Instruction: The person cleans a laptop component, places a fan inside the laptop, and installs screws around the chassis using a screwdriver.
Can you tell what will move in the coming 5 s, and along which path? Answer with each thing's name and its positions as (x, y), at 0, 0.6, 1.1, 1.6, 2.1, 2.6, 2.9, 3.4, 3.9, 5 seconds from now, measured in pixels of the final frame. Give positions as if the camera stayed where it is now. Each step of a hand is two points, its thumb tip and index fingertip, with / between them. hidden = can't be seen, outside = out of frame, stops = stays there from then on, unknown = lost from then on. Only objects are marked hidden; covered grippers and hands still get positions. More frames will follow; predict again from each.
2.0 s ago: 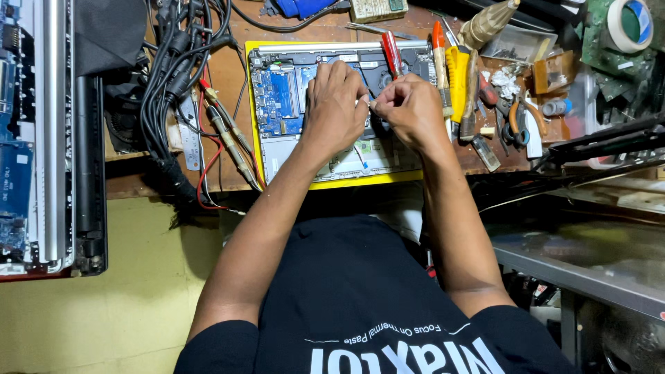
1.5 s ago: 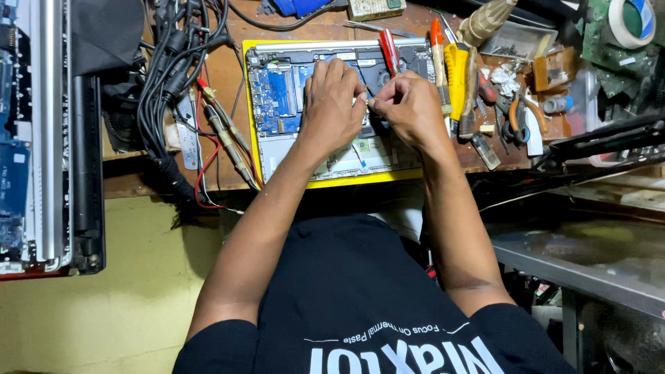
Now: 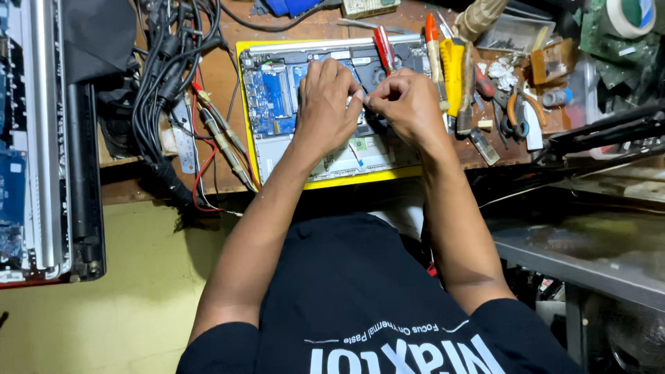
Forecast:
left hand: (360, 95)/(353, 95) (364, 99)/(358, 93) (368, 114)/(373, 110) (359, 128)/(372, 107) (364, 129)/(379, 104) (363, 128)/(377, 107) (363, 128)/(378, 107) (363, 130)/(378, 108) (363, 131)/(377, 108) (357, 129)/(369, 106)
right hand: (368, 101)/(373, 103) (419, 88)/(413, 93) (411, 96)/(409, 96) (391, 110)/(385, 103) (408, 101)/(404, 92) (406, 106)/(400, 95) (406, 105)/(401, 94) (397, 110)/(392, 103) (405, 114)/(398, 115) (397, 116)/(393, 107)

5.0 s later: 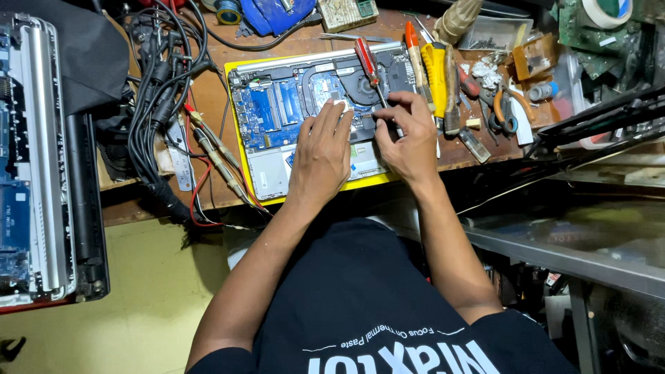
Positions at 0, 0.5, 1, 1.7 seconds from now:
right hand: (382, 121)/(377, 113) (382, 134)/(378, 122) (393, 133)/(395, 123) (472, 135)/(480, 144)

